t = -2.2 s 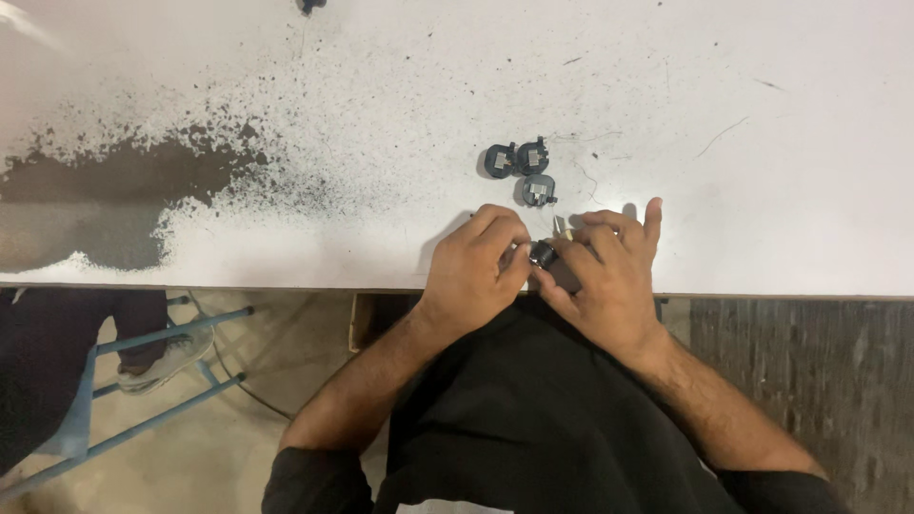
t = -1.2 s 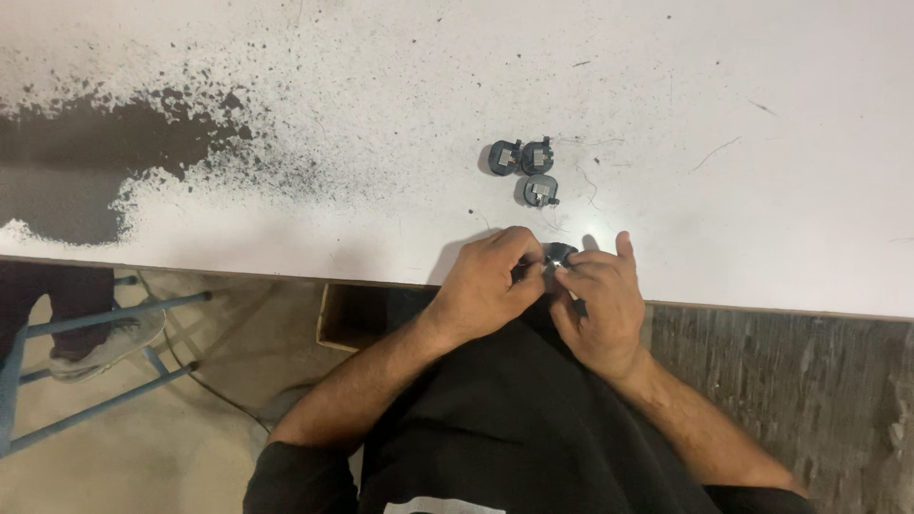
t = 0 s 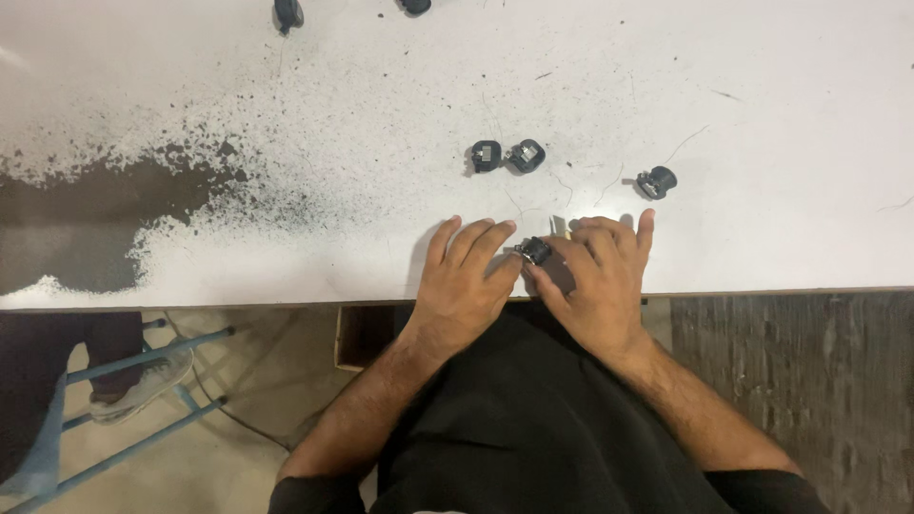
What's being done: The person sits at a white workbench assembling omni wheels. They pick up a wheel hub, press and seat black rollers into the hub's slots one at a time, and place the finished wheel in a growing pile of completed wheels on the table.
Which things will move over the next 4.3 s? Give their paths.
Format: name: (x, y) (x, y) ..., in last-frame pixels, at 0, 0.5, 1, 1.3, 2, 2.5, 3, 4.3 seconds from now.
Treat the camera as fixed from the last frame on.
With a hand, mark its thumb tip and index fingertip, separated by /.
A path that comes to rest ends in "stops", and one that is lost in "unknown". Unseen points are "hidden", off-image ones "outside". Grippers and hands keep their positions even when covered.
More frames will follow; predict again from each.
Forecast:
black plastic wheel hub: (534, 251) (536, 254) (534, 256) (530, 256) (533, 255) (531, 256) (529, 257) (631, 167)
small knife-like tool: (561, 228) (562, 294) (555, 294) (556, 302) (574, 257) (553, 235) (551, 233) (611, 214)
left hand: (515, 273)/(516, 260) (521, 277)/(520, 266) (526, 272)/(523, 266) (517, 271)/(516, 264) (510, 271)/(506, 242) (511, 266)/(512, 255) (512, 264)/(509, 252) (531, 190)/(522, 158)
right hand: (537, 275)/(554, 244) (550, 284)/(557, 273) (544, 286)/(549, 279) (544, 290)/(553, 290) (564, 280)/(561, 271) (531, 278)/(543, 247) (530, 278)/(543, 249) (608, 234)/(609, 222)

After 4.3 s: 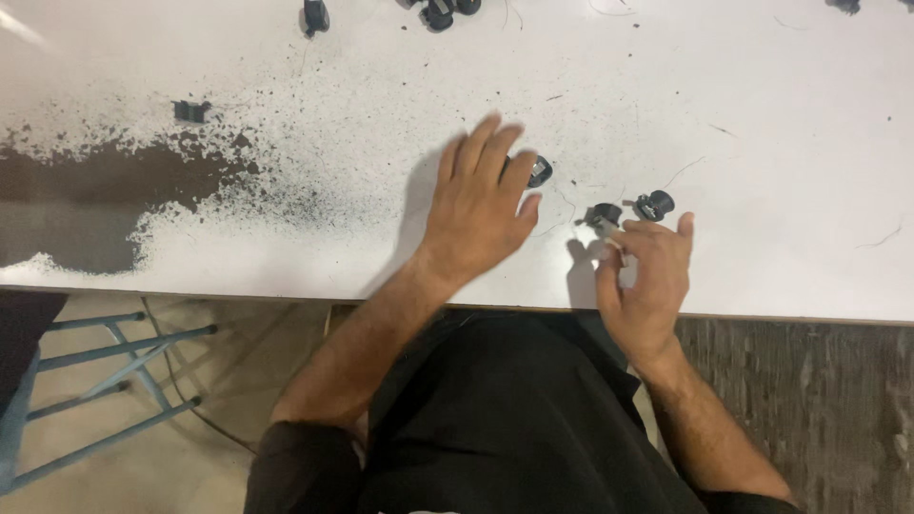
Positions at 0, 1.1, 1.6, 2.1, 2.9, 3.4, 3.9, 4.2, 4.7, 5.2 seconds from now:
black plastic wheel hub: (534, 171) (542, 269) (544, 271) (544, 270) (540, 270) stops
small knife-like tool: (610, 233) (583, 265) (560, 310) (558, 310) stops
left hand: (534, 205)/(528, 174) (524, 283)/(525, 277) (524, 288)/(526, 280) (522, 281)/(522, 274) (524, 285)/(531, 276) (498, 296)/(493, 282) (517, 284)/(518, 280) (525, 289)/(523, 284) (515, 286)/(514, 282) (525, 287)/(522, 282)
right hand: (605, 252)/(608, 240) (554, 294)/(564, 275) (548, 300)/(556, 293) (544, 299)/(551, 293) (542, 301)/(550, 296) stops

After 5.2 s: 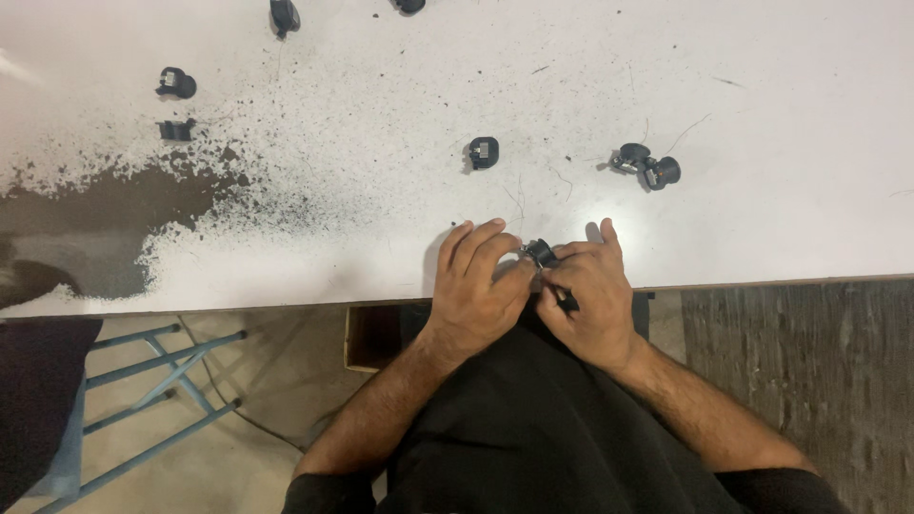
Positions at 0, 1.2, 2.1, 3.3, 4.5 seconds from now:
small knife-like tool: (560, 293) (565, 264) (554, 225) (551, 229) (568, 238)
left hand: (530, 271)/(526, 267) (509, 271)/(513, 247) (506, 260)/(506, 229) (514, 264)/(511, 256) (529, 263)/(520, 257)
right hand: (546, 286)/(549, 279) (563, 280)/(554, 271) (535, 272)/(544, 244) (527, 275)/(543, 247) (559, 270)/(560, 257)

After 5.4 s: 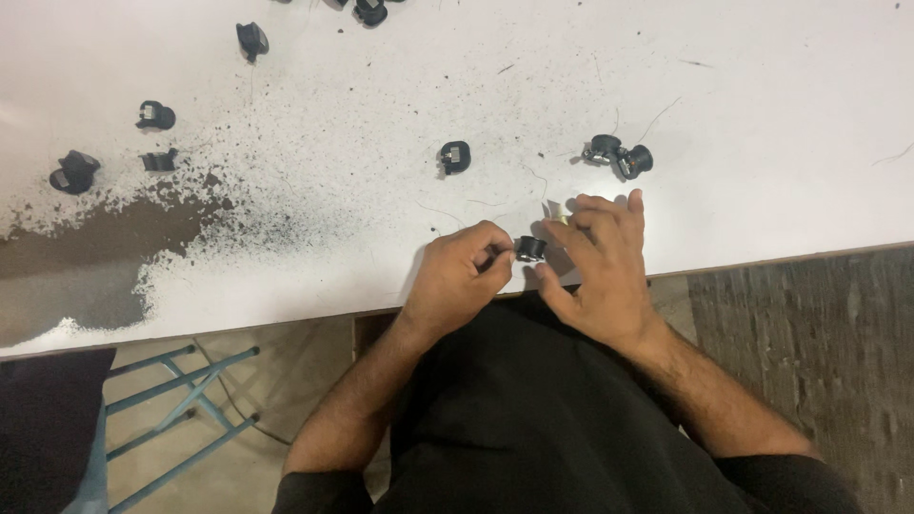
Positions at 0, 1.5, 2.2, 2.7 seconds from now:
small knife-like tool: (557, 213) (561, 288) stops
left hand: (509, 257)/(506, 252) (522, 259)/(514, 253) (523, 257)/(516, 254) (529, 257)/(522, 253)
right hand: (548, 268)/(547, 232) (546, 279)/(551, 273) stops

